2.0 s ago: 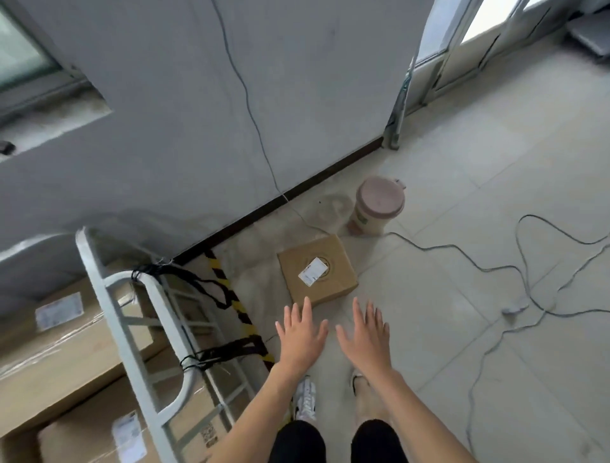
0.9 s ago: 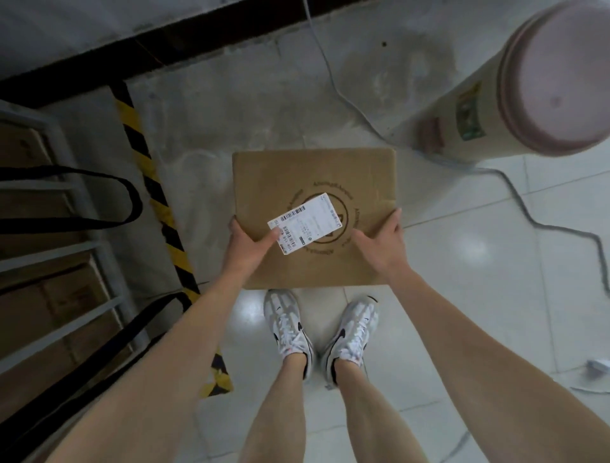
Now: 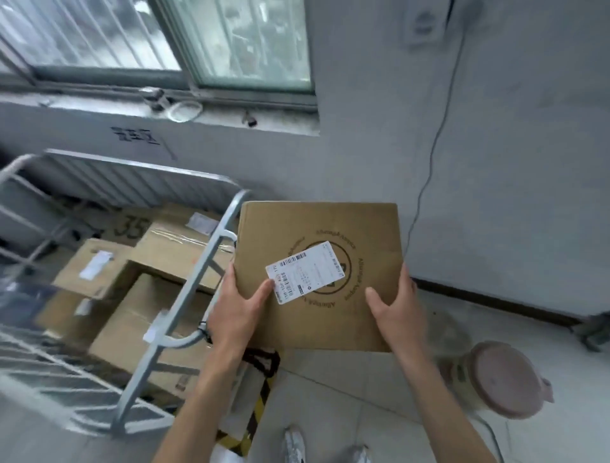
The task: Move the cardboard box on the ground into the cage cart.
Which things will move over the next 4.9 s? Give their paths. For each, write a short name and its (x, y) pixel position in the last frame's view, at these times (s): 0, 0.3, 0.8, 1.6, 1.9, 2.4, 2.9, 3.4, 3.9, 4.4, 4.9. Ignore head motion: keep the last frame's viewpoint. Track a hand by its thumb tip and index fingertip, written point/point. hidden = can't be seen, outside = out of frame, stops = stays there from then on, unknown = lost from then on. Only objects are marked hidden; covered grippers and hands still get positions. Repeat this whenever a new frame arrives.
cardboard box with round logo: (317, 276) (115, 292) outside (52, 309) (124, 316) (149, 321) (147, 306) stops
left hand: (272, 277)/(231, 258) (9, 329)/outside outside outside (82, 314)/(83, 297) (111, 330)/(118, 298) (124, 313)/(130, 285) (136, 353)/(144, 316) (174, 350)/(178, 314) (196, 299)/(189, 277) (193, 301)/(174, 287)
right hand: (369, 287)/(406, 259) (182, 285)/(233, 228) outside (74, 322)/(115, 304) (132, 331)/(162, 318) (125, 333)/(160, 318) (132, 321)/(158, 300) (143, 366)/(171, 336) (180, 353)/(208, 324) (198, 302)/(214, 272) (208, 297)/(213, 269)

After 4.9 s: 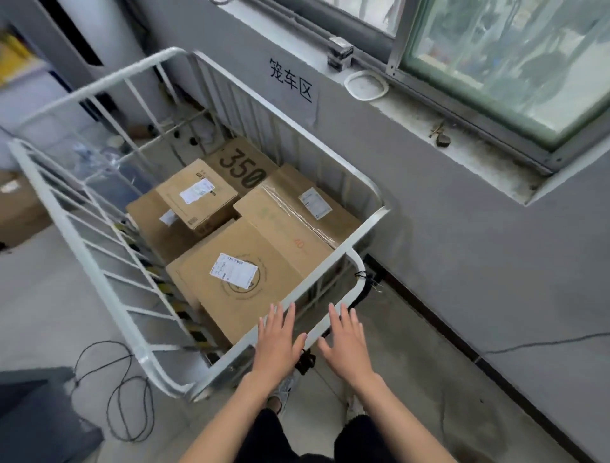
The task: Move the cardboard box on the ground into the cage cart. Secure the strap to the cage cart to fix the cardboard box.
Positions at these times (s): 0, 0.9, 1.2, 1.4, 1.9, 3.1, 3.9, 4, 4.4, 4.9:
black strap with hooks: (305, 361) (301, 363) (298, 368) (279, 365) (194, 436) outside outside outside outside (34, 169)
left hand: (303, 329)/(288, 299) (301, 370)/(295, 368) (295, 378)/(296, 375) (276, 379)/(278, 376) (66, 455)/outside outside outside outside outside (31, 92)/(33, 89)
right hand: (320, 334)/(333, 302) (310, 368)/(311, 366) (308, 372)/(308, 378) (291, 375)/(294, 380) (91, 425)/(94, 419) outside outside outside (8, 75)/(7, 81) (91, 106)/(87, 109)

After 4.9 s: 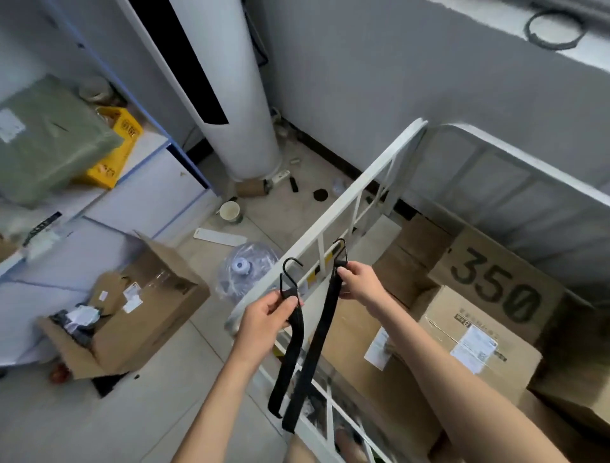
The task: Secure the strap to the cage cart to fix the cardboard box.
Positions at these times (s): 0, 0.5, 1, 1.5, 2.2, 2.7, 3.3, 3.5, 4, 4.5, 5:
black strap with hooks: (286, 410) (280, 403) (282, 414) (301, 436) outside outside hidden hidden hidden hidden hidden
left hand: (293, 300)/(304, 298) (280, 301)/(288, 298) (273, 315)/(281, 313) (289, 390)/(298, 380) outside unknown
right hand: (341, 270)/(335, 276) (306, 287)/(302, 294) (297, 298)/(295, 308) (316, 345)/(312, 356) outside outside outside outside unknown

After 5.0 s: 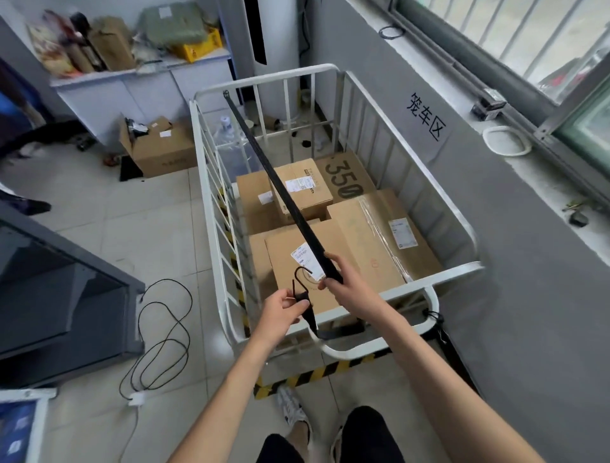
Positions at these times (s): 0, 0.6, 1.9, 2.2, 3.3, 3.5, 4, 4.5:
black strap with hooks: (307, 231) (328, 223) (311, 231) (312, 239) (298, 250) (286, 258) (280, 265) (285, 269)
left hand: (306, 302)/(304, 299) (332, 296)/(330, 290) (307, 367)/(306, 359) (303, 395)/(302, 389) (310, 401)/(310, 394) (313, 393)/(316, 389) (296, 344)/(300, 336) (234, 442)/(231, 438)
right hand: (325, 278)/(323, 255) (343, 302)/(339, 299) (354, 330)/(357, 327) (352, 328)/(359, 327) (348, 326)/(341, 332) (336, 333)/(328, 337) (311, 352)/(302, 351) (306, 329)/(294, 332)

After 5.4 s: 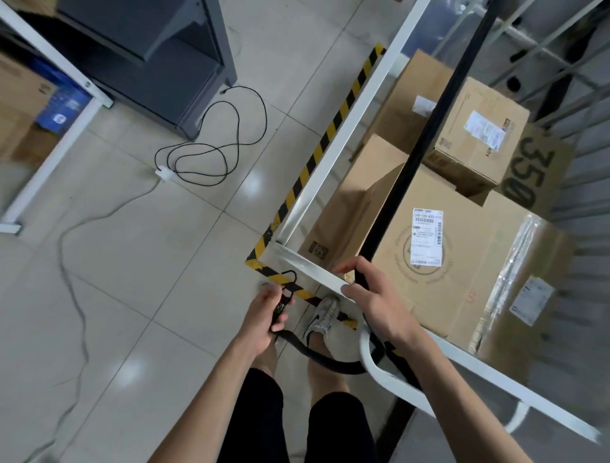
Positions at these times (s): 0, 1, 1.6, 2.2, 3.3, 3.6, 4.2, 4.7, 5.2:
black strap with hooks: (389, 212) (373, 187) (371, 195) (417, 166) (530, 176) (558, 177) (497, 120) (465, 118) (463, 136)
left hand: (280, 287)/(286, 295) (307, 286)/(312, 277) (316, 287)/(314, 282) (297, 288)/(297, 296) (476, 197)/(474, 207) (508, 162)/(512, 173) (474, 88)/(477, 95) (421, 59)/(428, 59) (468, 19)/(466, 29)
right hand: (343, 287)/(333, 274) (343, 249)/(335, 245) (328, 261)/(335, 257) (376, 227)/(380, 232) (523, 178)/(457, 189) (516, 188)/(481, 188) (441, 122)/(418, 130) (416, 117)/(398, 127) (456, 74)/(445, 72)

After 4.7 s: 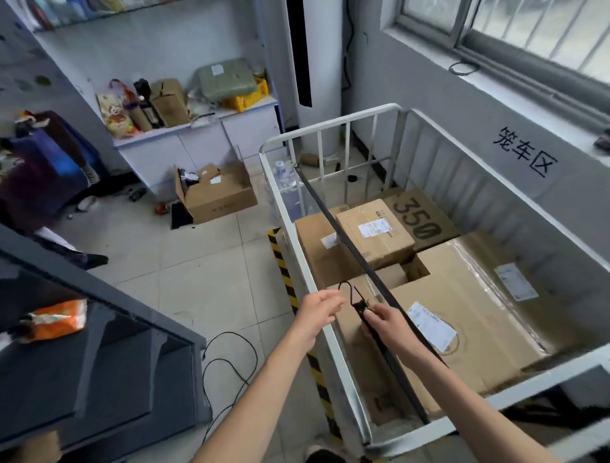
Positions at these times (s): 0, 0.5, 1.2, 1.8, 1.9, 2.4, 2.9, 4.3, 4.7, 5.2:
black strap with hooks: (379, 284) (380, 273) (373, 274) (381, 279) (377, 274) (344, 233) (316, 208) (364, 248) (373, 260) (391, 306)
left hand: (342, 297)/(343, 293) (325, 237)/(327, 237) (315, 217)/(318, 220) (332, 208)/(336, 211) (327, 203)/(330, 207) (312, 179)/(313, 183) (298, 166)/(299, 172) (340, 189)/(343, 192) (370, 235)/(371, 240) (389, 289)/(386, 296)
right hand: (363, 311)/(362, 324) (344, 254)/(340, 260) (322, 286)/(323, 290) (327, 282)/(324, 290) (330, 273)/(327, 278) (317, 198)/(315, 198) (307, 185)/(308, 188) (350, 208)/(351, 216) (377, 253)/(379, 263) (404, 309)/(405, 318)

